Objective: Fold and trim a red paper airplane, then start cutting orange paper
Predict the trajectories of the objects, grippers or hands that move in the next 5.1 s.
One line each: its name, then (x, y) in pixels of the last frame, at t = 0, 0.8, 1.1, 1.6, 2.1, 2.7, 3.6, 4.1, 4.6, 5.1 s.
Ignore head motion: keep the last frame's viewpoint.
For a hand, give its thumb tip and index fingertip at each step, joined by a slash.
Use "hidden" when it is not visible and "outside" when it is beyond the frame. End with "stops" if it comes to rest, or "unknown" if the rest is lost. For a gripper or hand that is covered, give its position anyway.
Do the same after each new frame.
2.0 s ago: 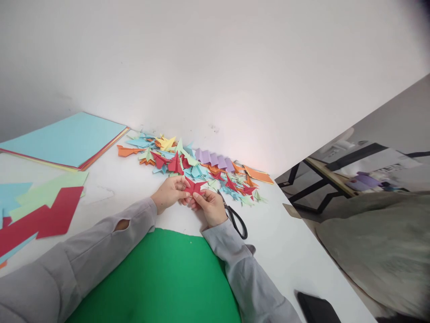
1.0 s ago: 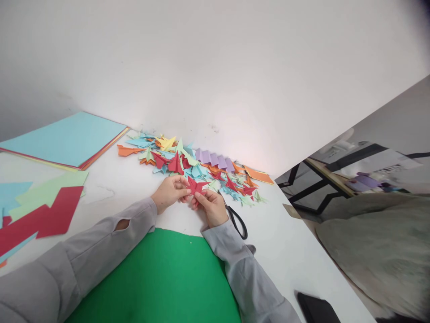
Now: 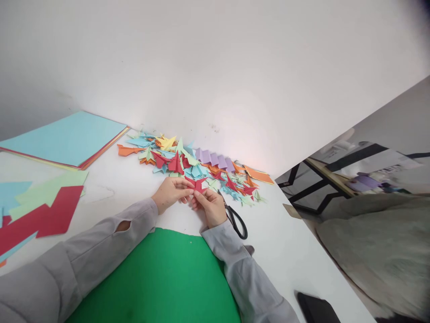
right hand: (195, 191)/(197, 199) (202, 187)/(204, 188) (202, 187)/(204, 188) (195, 191)/(196, 189) (191, 195)/(194, 191) (195, 191)/(195, 191) (196, 191)/(199, 192) stops

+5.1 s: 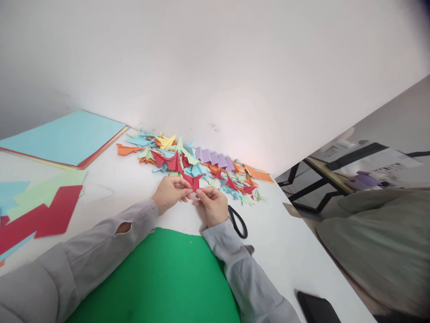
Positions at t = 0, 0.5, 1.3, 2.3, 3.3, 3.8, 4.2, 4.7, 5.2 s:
left hand: (199, 191)/(191, 189) (198, 188)/(190, 186) (193, 189)/(191, 186) (197, 190)/(183, 181) stops
right hand: (196, 189)/(199, 192) (197, 189)/(201, 191) (198, 189)/(202, 192) (197, 190)/(201, 191) (193, 190)/(194, 196) (195, 190)/(194, 197) (192, 190)/(193, 194) (193, 194)/(196, 199) (206, 184)/(196, 194)

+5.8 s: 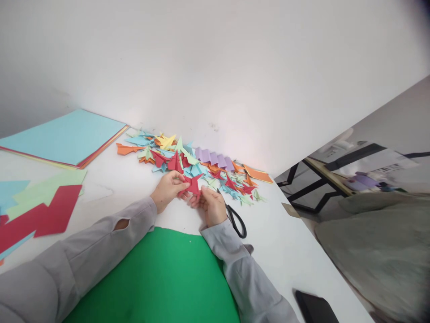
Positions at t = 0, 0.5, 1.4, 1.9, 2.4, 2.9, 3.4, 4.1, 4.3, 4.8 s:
left hand: (195, 183)/(183, 180) (190, 182)/(181, 180) (195, 194)/(192, 191) (196, 192)/(189, 189) (197, 201)/(199, 184) (194, 193)/(194, 189) (193, 191)/(192, 187) (197, 191)/(196, 188) (192, 189)/(193, 184) (192, 190)/(190, 186)
right hand: (200, 185)/(195, 195) (193, 191)/(195, 193) (197, 194)/(197, 186) (199, 191)/(196, 188) (204, 191)/(204, 188) (193, 192)/(196, 187) (192, 192)/(196, 188) (195, 190)/(197, 187) (193, 190)/(197, 179) (190, 188)/(190, 184)

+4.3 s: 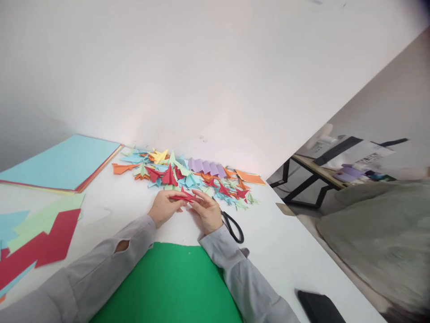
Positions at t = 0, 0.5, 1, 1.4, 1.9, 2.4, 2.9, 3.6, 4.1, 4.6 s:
red paper airplane: (185, 197) (181, 196) (178, 188) (178, 188) (178, 190) (178, 193) (179, 191) (177, 195) (175, 199) (174, 197)
left hand: (188, 201)/(189, 196) (187, 202)/(185, 199) (183, 191)/(182, 193) (181, 189)/(179, 193) (181, 191)/(177, 192) (183, 193)/(175, 193) (182, 190)/(178, 188) (182, 192)/(180, 192) (183, 194)/(180, 193) (180, 188)/(179, 194)
right hand: (189, 202)/(192, 191) (186, 201)/(185, 197) (184, 188)/(181, 194) (195, 186)/(188, 189) (182, 192)/(184, 198) (189, 190)/(187, 196) (181, 195)/(183, 196) (178, 197)/(183, 201) (174, 201)/(179, 205) (176, 200)/(181, 204)

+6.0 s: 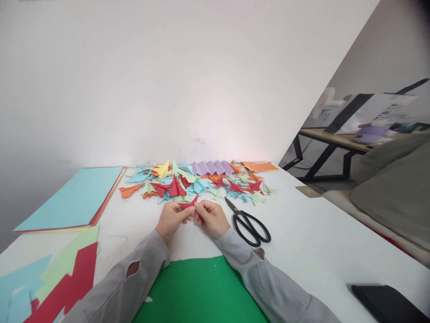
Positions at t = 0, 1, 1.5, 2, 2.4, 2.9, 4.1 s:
left hand: (196, 207)/(193, 213) (181, 193)/(187, 214) (194, 204)/(193, 212) (194, 204)/(191, 210) (192, 201)/(188, 209) stops
right hand: (194, 202)/(196, 214) (191, 206)/(197, 219) (196, 200)/(195, 217) (191, 206)/(194, 223) stops

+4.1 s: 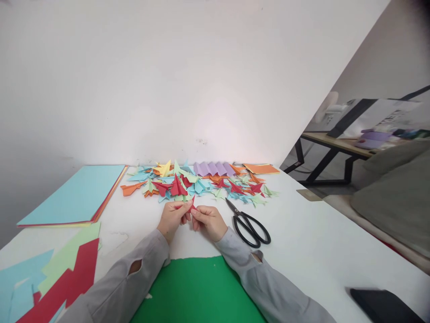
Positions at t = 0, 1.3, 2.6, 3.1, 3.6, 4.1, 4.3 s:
red paper airplane: (191, 206) (193, 207) (186, 215) (194, 205) stops
left hand: (193, 200)/(190, 216) (194, 204)/(193, 201) (190, 198)/(190, 207) (193, 208)/(189, 203) (192, 209)/(189, 205) (192, 210)/(189, 202) (196, 212)/(193, 207)
right hand: (190, 208)/(194, 222) (190, 208)/(193, 222) (186, 216)/(195, 230) (199, 199)/(194, 215) stops

